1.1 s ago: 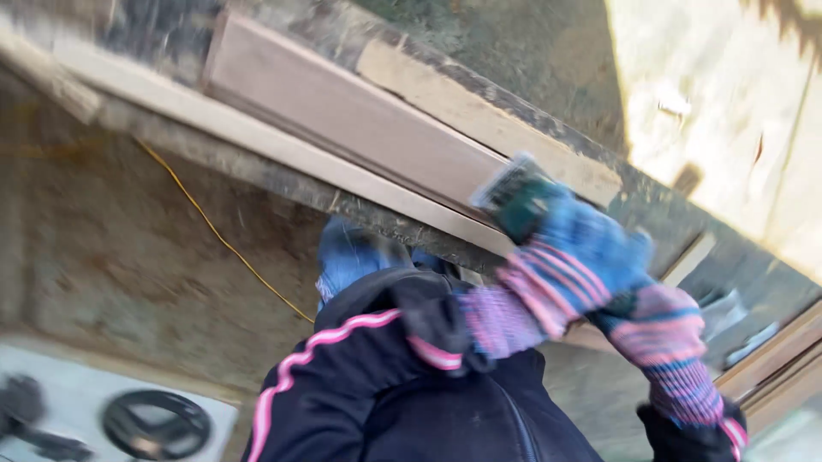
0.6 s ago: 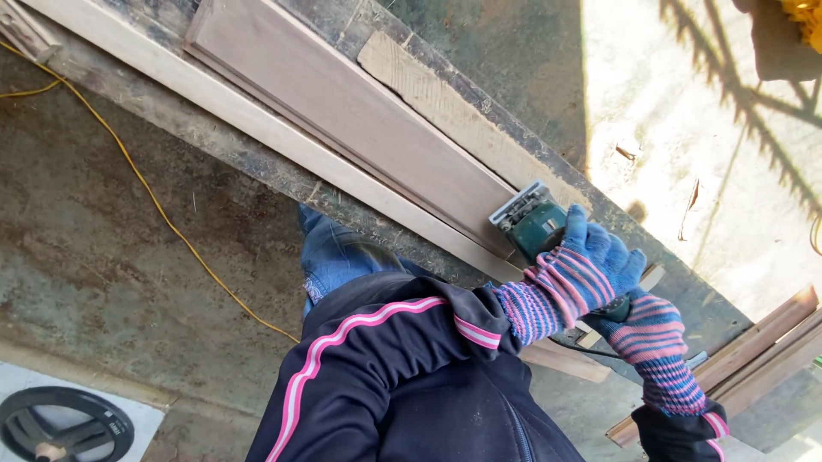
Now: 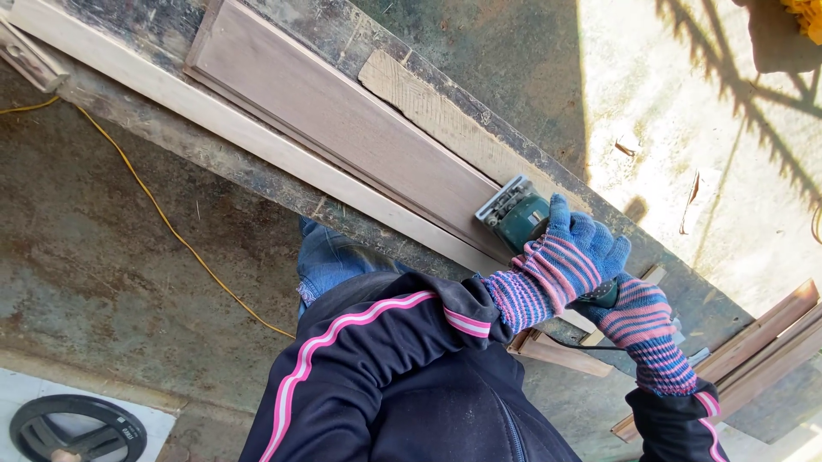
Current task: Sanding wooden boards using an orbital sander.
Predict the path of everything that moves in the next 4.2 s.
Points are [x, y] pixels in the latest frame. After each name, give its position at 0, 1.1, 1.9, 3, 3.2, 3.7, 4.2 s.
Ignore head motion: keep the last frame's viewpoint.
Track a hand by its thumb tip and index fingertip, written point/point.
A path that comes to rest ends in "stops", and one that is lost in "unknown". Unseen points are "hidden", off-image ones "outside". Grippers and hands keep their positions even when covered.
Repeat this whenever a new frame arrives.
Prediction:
dark green orbital sander: [528, 223] [503, 188] [465, 164] [389, 128] [374, 119] [313, 78] [234, 31]
left hand: [602, 274]/[624, 242] [581, 231]/[597, 205] [544, 199]/[563, 170] [459, 167]/[480, 128] [443, 157]/[463, 116] [378, 107]/[400, 55] [221, 45]/outside
right hand: [568, 306]/[589, 296] [544, 272]/[563, 259] [512, 247]/[541, 224] [444, 221]/[468, 193] [433, 216]/[459, 188] [378, 173]/[401, 140] [272, 103]/[294, 66]

